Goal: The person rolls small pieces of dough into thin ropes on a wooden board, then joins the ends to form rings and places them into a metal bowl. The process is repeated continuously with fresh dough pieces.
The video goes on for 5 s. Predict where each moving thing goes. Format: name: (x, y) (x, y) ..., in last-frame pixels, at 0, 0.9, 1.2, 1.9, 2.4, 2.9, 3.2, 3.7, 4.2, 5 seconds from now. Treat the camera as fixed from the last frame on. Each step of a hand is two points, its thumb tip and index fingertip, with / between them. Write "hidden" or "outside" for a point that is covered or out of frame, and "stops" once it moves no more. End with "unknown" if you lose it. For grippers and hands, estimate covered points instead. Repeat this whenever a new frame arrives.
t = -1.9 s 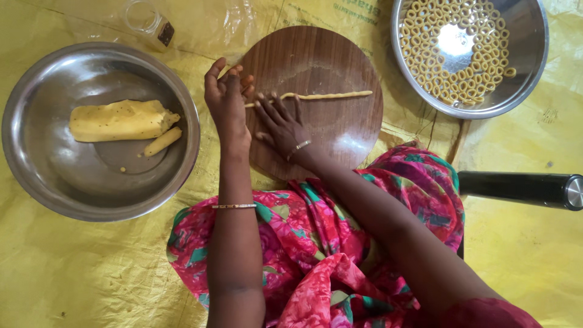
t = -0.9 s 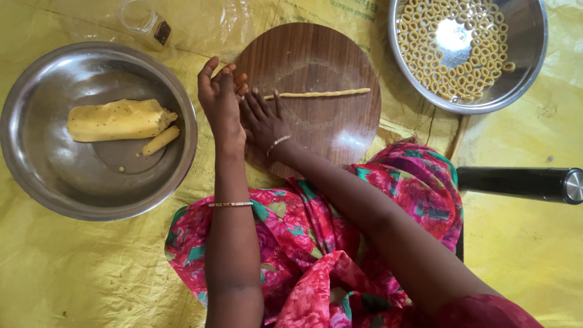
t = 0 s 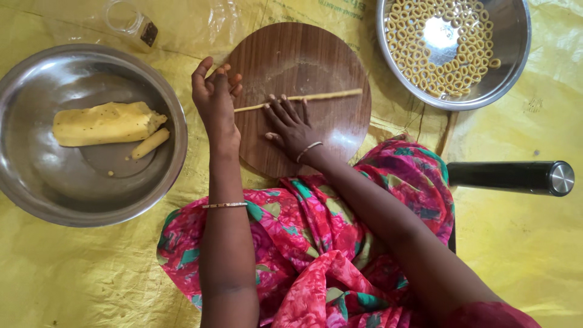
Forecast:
long thin yellow dough rope: (293, 98) (296, 98) (297, 111) (299, 101) (300, 101) (300, 109) (299, 110) (301, 107) (296, 96) (300, 99)
left hand: (220, 71)/(212, 59) (219, 71)/(211, 61) (221, 71)/(212, 60) (224, 72)/(216, 61) (225, 73)/(217, 63) (222, 73)/(215, 62) (257, 107)/(251, 96) (250, 115)/(250, 104) (253, 107)/(257, 93) (236, 68)/(228, 54)
right hand: (267, 132)/(269, 101) (269, 117)/(281, 84) (275, 143)/(286, 109) (285, 118)/(297, 87) (293, 117)/(305, 86) (330, 112)/(327, 92) (335, 114)/(332, 99) (338, 115)/(338, 105) (348, 93)/(346, 85) (286, 129)/(293, 99)

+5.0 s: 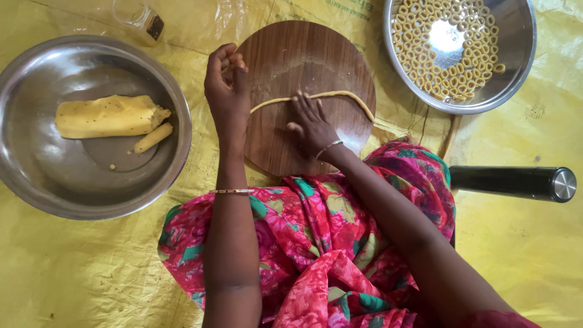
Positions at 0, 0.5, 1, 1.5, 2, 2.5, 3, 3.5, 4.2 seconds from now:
long thin yellow dough rope: (304, 97) (307, 91) (307, 90) (306, 95) (306, 97) (304, 94) (307, 95) (295, 106) (285, 96)
left hand: (243, 63)/(235, 48) (240, 60)/(232, 46) (239, 62)/(231, 46) (239, 61)/(230, 47) (242, 62)/(232, 47) (258, 103)/(253, 90) (259, 105)/(256, 100) (243, 95)/(242, 97) (230, 93)/(227, 89)
right hand: (290, 127)/(298, 97) (274, 120)/(287, 87) (265, 109)/(275, 77) (253, 119)/(260, 86) (248, 140)/(248, 106) (321, 103)/(317, 83) (360, 102)/(365, 97) (347, 91)/(344, 86) (280, 112)/(288, 79)

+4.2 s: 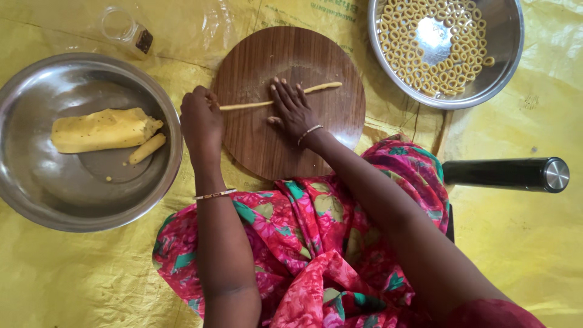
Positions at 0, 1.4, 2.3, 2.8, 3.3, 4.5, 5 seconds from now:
left hand: (215, 103)/(212, 100) (224, 89)/(220, 83) (222, 89)/(218, 83) (221, 87)/(217, 81) (219, 87)/(215, 80) (219, 81)/(214, 74) (214, 80)/(210, 72)
right hand: (269, 119)/(274, 85) (279, 120)/(287, 89) (287, 123)/(297, 90) (293, 121)/(303, 89) (293, 117)/(305, 85) (309, 130)/(321, 100) (330, 105)/(330, 100)

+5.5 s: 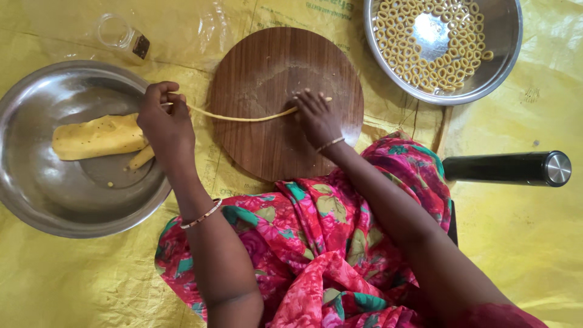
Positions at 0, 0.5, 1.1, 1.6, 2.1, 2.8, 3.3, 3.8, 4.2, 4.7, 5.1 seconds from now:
long thin yellow dough rope: (242, 119) (244, 112) (241, 120) (244, 117) (249, 114) (251, 114) (255, 113) (253, 115) (256, 114) (257, 115) (260, 109)
left hand: (180, 98)/(175, 88) (182, 89)/(174, 80) (185, 86)/(177, 78) (187, 85)/(178, 77) (190, 82)/(183, 75) (189, 81)/(183, 75) stops
right hand: (298, 115)/(293, 97) (283, 140)/(289, 108) (282, 134)/(288, 101) (284, 125)/(294, 91) (289, 115)/(300, 84) (299, 139)/(309, 106) (303, 141)/(314, 108) (305, 140)/(316, 107) (306, 140)/(319, 107) (309, 142)/(324, 107) (308, 134)/(326, 99)

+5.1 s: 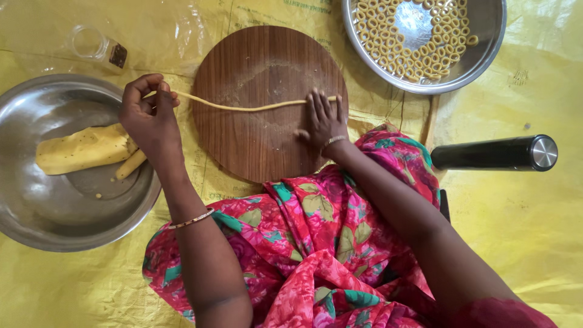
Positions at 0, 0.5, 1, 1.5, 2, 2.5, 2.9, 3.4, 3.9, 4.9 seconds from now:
long thin yellow dough rope: (242, 109) (243, 110) (244, 108) (236, 108) (213, 120) (212, 117) (219, 117) (221, 116) (224, 114) (230, 114)
left hand: (164, 82)/(159, 78) (163, 83)/(157, 78) (161, 83)/(153, 77) (150, 86)/(142, 77) (127, 98)/(119, 87) (149, 89)/(141, 81) (170, 85)/(162, 78) (177, 84)/(170, 78) stops
right hand: (296, 130)/(312, 94) (299, 133)/(316, 98) (309, 119)/(318, 89) (325, 92)/(326, 86) (298, 96)/(293, 87) (277, 107)/(285, 75) (279, 105)/(289, 75) (286, 102)/(296, 72) (292, 104)/(302, 73) (303, 117)/(316, 84)

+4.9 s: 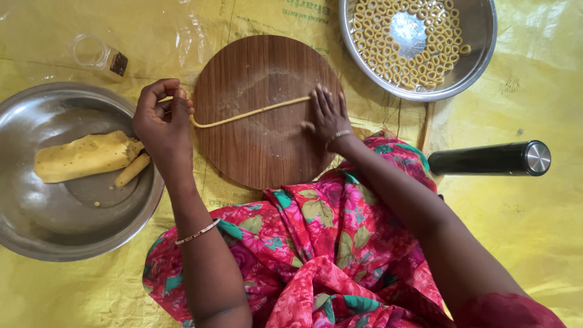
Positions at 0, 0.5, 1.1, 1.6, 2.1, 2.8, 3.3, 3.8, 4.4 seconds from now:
long thin yellow dough rope: (230, 119) (234, 117) (240, 118) (245, 116) (248, 114) (250, 115) (250, 114) (255, 112) (274, 103)
left hand: (182, 91)/(175, 83) (187, 89)/(181, 82) (190, 92)/(183, 85) (191, 92)/(184, 85) (193, 91)/(185, 84) (190, 91)/(183, 84) (191, 91)/(183, 82) (193, 84)/(190, 76) (234, 100)/(228, 88)
right hand: (302, 122)/(315, 90) (306, 128)/(320, 94) (310, 113)/(326, 82) (316, 106)/(332, 75) (321, 104)/(340, 73) (342, 106)/(343, 85) (347, 98)/(346, 93) (338, 80)/(336, 67) (246, 115)/(246, 111)

